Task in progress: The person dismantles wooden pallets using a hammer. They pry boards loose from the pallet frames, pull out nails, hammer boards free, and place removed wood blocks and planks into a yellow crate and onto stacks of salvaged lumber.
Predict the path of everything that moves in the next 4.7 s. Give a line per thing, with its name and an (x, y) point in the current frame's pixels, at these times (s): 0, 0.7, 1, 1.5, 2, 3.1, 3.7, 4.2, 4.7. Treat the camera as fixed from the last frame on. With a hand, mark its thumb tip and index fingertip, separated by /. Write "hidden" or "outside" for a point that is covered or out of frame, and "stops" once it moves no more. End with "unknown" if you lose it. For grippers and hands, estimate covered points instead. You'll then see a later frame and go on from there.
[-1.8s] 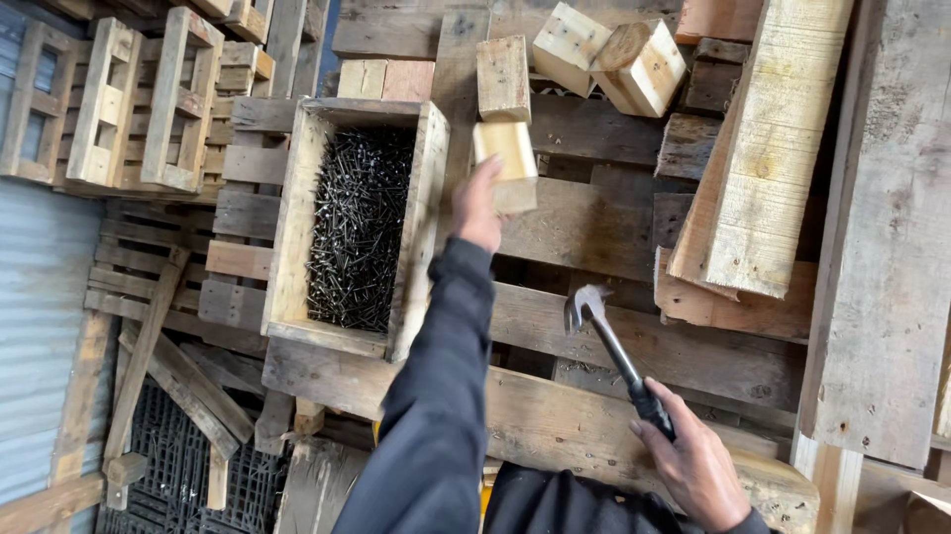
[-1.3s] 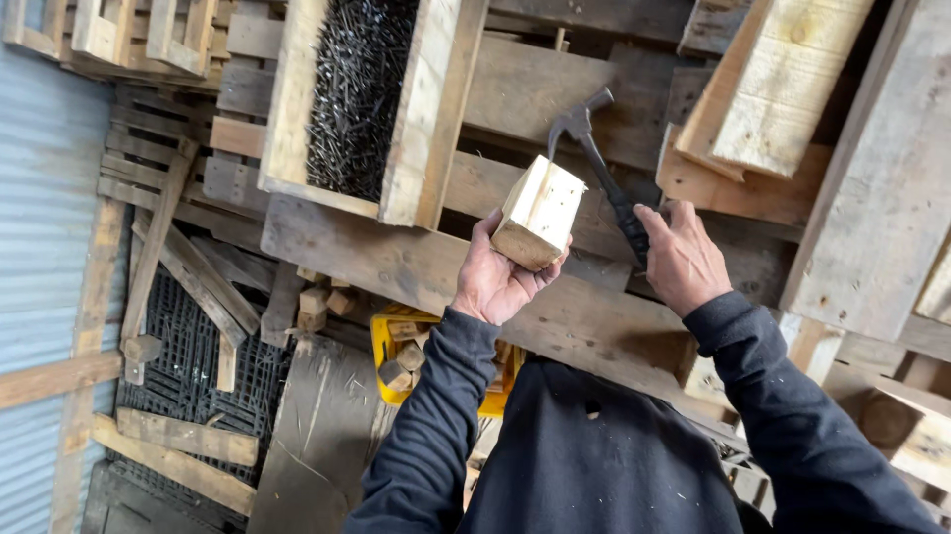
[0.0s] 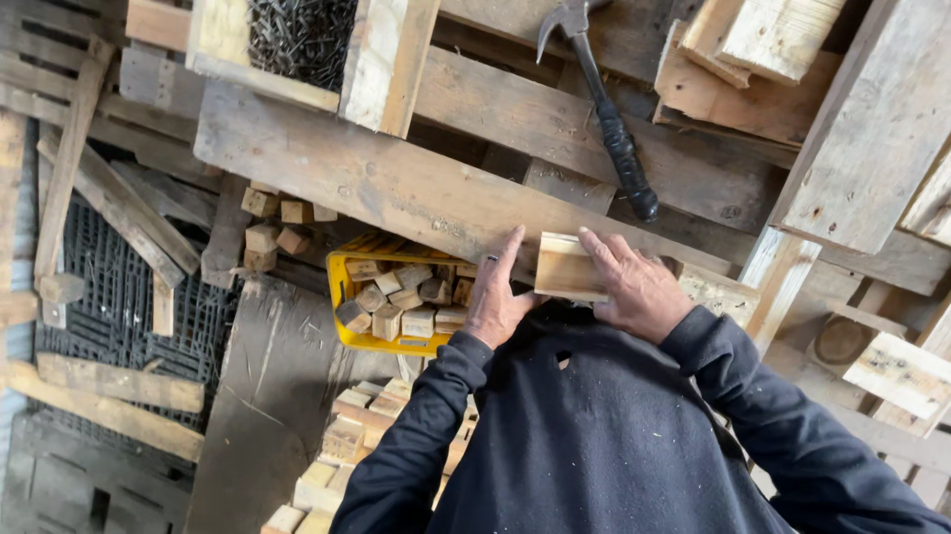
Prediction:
pale wood block with brown streak: (572, 267) (590, 246) (570, 249) (549, 249) (631, 349) (647, 332) (673, 331) (683, 342) (683, 342)
wood block with dark nail marks: (716, 294) (716, 294) (716, 294) (716, 294) (716, 294) (573, 281) (536, 259) (568, 263) (568, 263)
long yellowish cracked plank: (783, 33) (783, 33) (783, 33) (783, 33) (783, 33) (783, 33) (783, 33) (783, 33) outside
left hand: (545, 294)/(522, 224) (539, 220)/(555, 224) (522, 213)/(541, 246) (512, 208)/(539, 224) (671, 302)/(682, 333) (520, 305)/(557, 249) (496, 295)/(531, 219) (791, 80)/outside (830, 13)/outside
right hand: (598, 307)/(586, 226) (638, 214)/(606, 230) (623, 202)/(588, 242) (594, 255)/(579, 239) (608, 432)/(699, 336) (650, 367)/(667, 307) (690, 369)/(698, 300) (764, 220)/(834, 176) (768, 212)/(826, 176)

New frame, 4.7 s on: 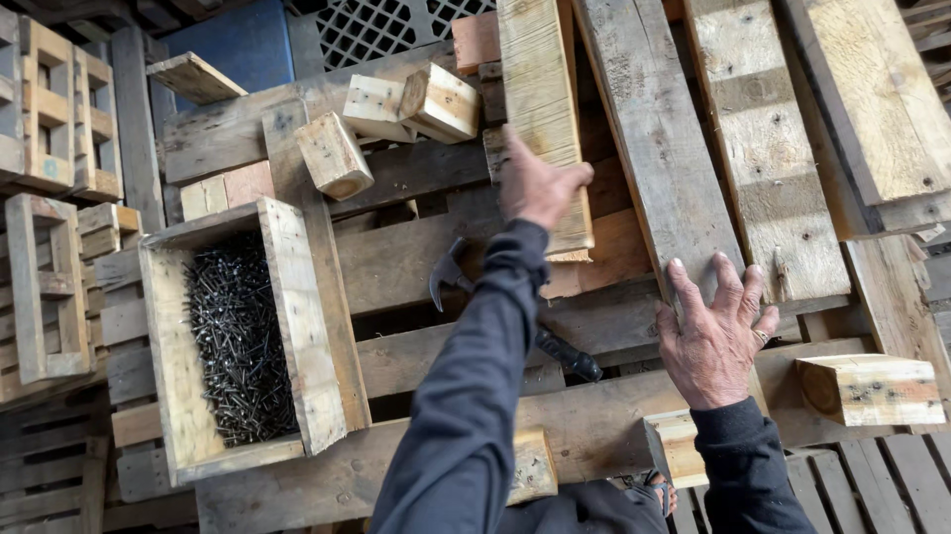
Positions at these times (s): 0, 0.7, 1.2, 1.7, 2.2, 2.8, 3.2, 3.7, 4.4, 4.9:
wood block with round end grain: (869, 390) (869, 390) (874, 390) (879, 390) (866, 412) (864, 423) (867, 423) (861, 422) hidden hidden
long yellowish cracked plank: (541, 111) (776, 495) (727, 424) (693, 435) (744, 446) (766, 450) (766, 451) (746, 452) (709, 439) (696, 401)
left hand: (589, 175)/(497, 127) outside/(568, 474) (527, 487)/(555, 403) (813, 469)/(837, 373) (837, 464)/(886, 379) (849, 470)/(904, 392) (845, 475)/(901, 391) (844, 481)/(896, 395) (805, 525)/(803, 473) (631, 427)/(597, 375)
right hand: (658, 309)/(673, 266) outside (903, 393)/(898, 371) (839, 432)/(856, 352) (839, 457)/(842, 376) (837, 466)/(837, 381) (840, 469)/(839, 382) (836, 466)/(826, 379) outside/(787, 507) (895, 378)/(916, 373)

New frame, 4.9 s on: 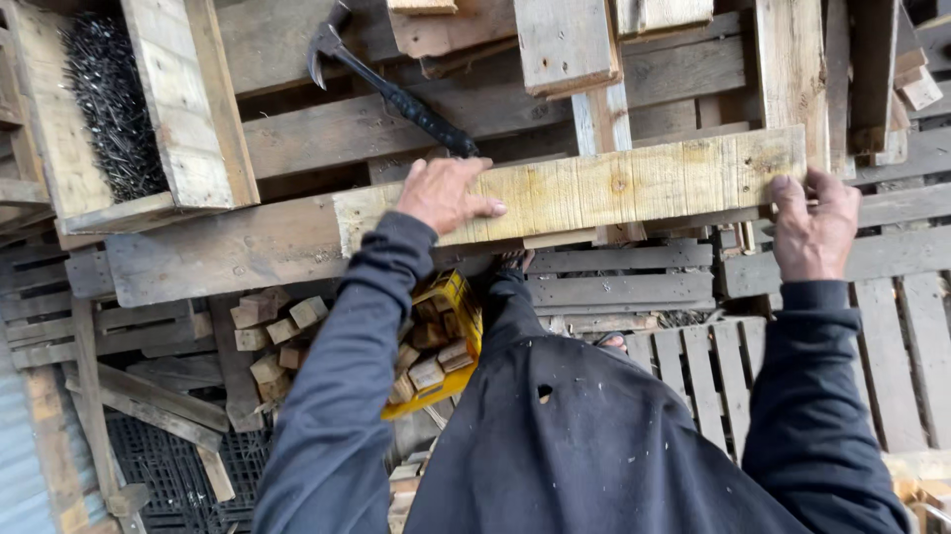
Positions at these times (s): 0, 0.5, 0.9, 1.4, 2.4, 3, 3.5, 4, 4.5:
wood block with round end grain: hidden (743, 156) (743, 156) (743, 176) (742, 209) (743, 211) (748, 211) (755, 209) hidden
long yellowish cracked plank: (572, 193) (541, 219) (586, 204) (560, 211) (515, 236) (505, 242) (502, 245) (497, 245) (507, 235)
left hand: (502, 214)/(481, 168) (479, 242)/(473, 232) (526, 276)/(480, 186) (512, 267)/(494, 176) (710, 246)/(738, 153) (699, 248)/(731, 161) (703, 254)/(741, 160) (705, 257)/(743, 163) (759, 272)/(782, 142)
right hand: (779, 177)/(804, 174) (844, 178)/(842, 160) (788, 175)/(823, 141) (782, 176)/(784, 177) (699, 248)/(727, 179) (700, 254)/(722, 181) (706, 255)/(723, 182) (710, 257)/(731, 181) (791, 250)/(850, 165)

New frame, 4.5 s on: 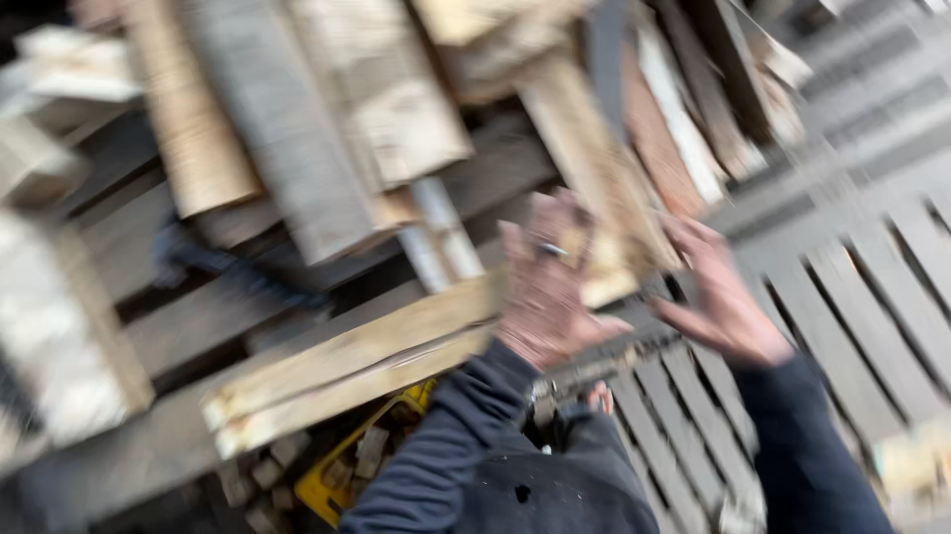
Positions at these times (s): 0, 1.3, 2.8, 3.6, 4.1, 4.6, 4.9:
claw hammer with black grip: (235, 270) (235, 270) (241, 228) (410, 326) (635, 445) (632, 399) (662, 418)
handful of nails: hidden (20, 411) (32, 372) outside (514, 325) (582, 292) (589, 297)
left hand: (630, 335)/(592, 212) outside outside outside (530, 315)/(543, 311) (608, 294)/(608, 284) (616, 304)/(624, 289)
right hand: (650, 306)/(663, 217) (118, 372)/(107, 364) (291, 255)/(294, 226) (445, 389)/(443, 362) (594, 509)/(600, 489) (602, 459)/(601, 453) (630, 480)/(623, 464)

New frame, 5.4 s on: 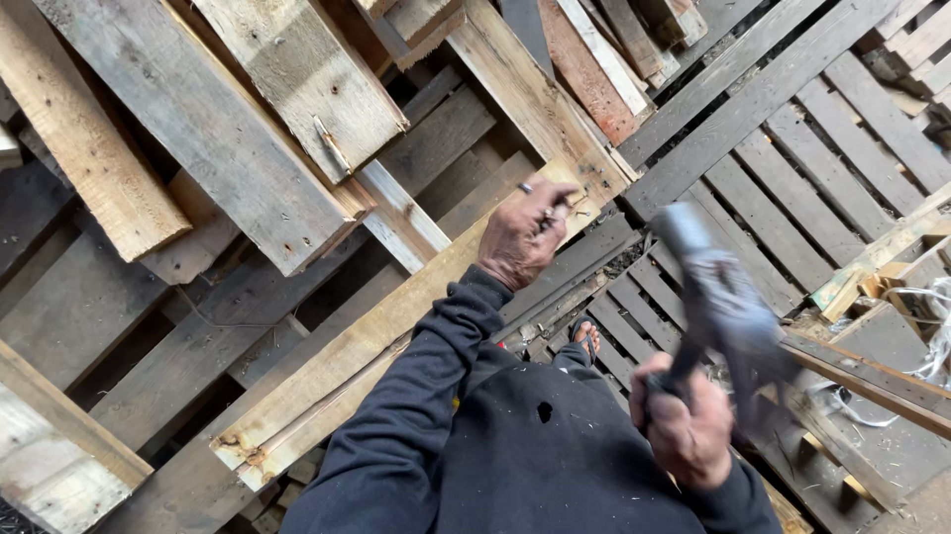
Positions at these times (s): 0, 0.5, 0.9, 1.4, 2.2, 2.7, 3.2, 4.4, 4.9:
claw hammer with black grip: (710, 319) (680, 316) (650, 336) (648, 270) hidden hidden (624, 256) (598, 265) (611, 276)
handful of nails: (547, 217) (490, 200) hidden hidden hidden hidden hidden (476, 210) (485, 202)
left hand: (563, 210)/(567, 190) (523, 178)/(518, 174) (534, 258)/(504, 200) (530, 228)/(519, 213) (514, 210)/(507, 184) (521, 209)/(512, 186) (504, 197)/(500, 184) (510, 202)/(506, 200) (522, 196)/(512, 175)
right hand: (667, 393)/(637, 371) (669, 382)/(640, 377) (636, 403)/(620, 399) (653, 327)/(652, 345) outside/(944, 421) outside (637, 313)/(641, 326) (605, 322)/(598, 325) (609, 332)/(605, 333)

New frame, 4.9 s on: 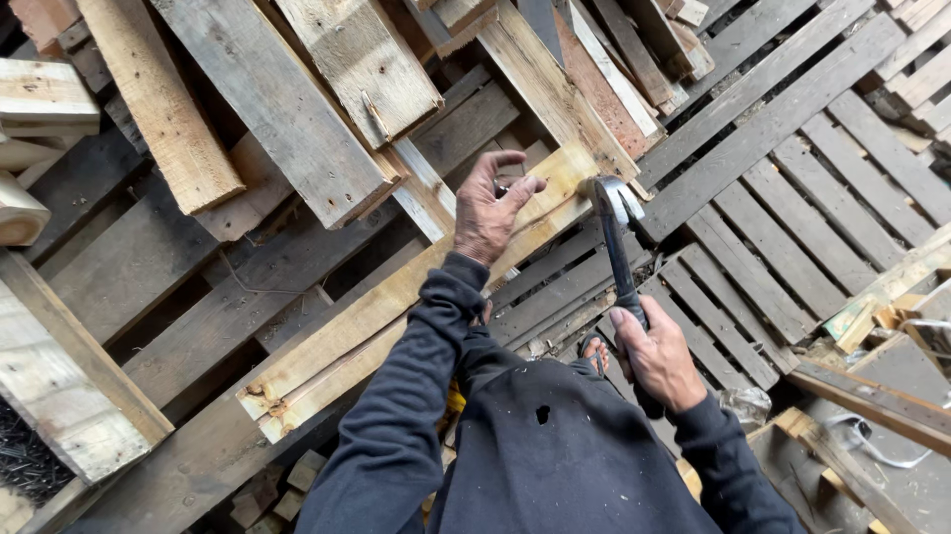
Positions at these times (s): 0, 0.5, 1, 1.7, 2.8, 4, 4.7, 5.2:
claw hammer with black grip: (620, 264) (633, 269) (813, 248) (655, 214) (574, 160) (558, 103) (466, 84) hidden
long yellowish cracked plank: (409, 297) (409, 297) (409, 297) (409, 297) (409, 297) (436, 286) (435, 280) (439, 264)
handful of nails: (505, 187) (529, 195) hidden hidden hidden hidden hidden hidden
left hand: (539, 182)/(530, 164) (552, 190)/(548, 180) (522, 174)/(519, 142) (487, 160)/(480, 138) (373, 248)/(400, 254) (426, 356)/(351, 293) (428, 353)/(350, 284) (444, 323)/(378, 261)
right hand: (618, 316)/(614, 320) (631, 328)/(626, 335) (723, 348)/(692, 307) (650, 286)/(655, 301) (621, 221)/(626, 201) (612, 117)/(611, 89) (481, 255)/(483, 263) (465, 310)/(456, 254)

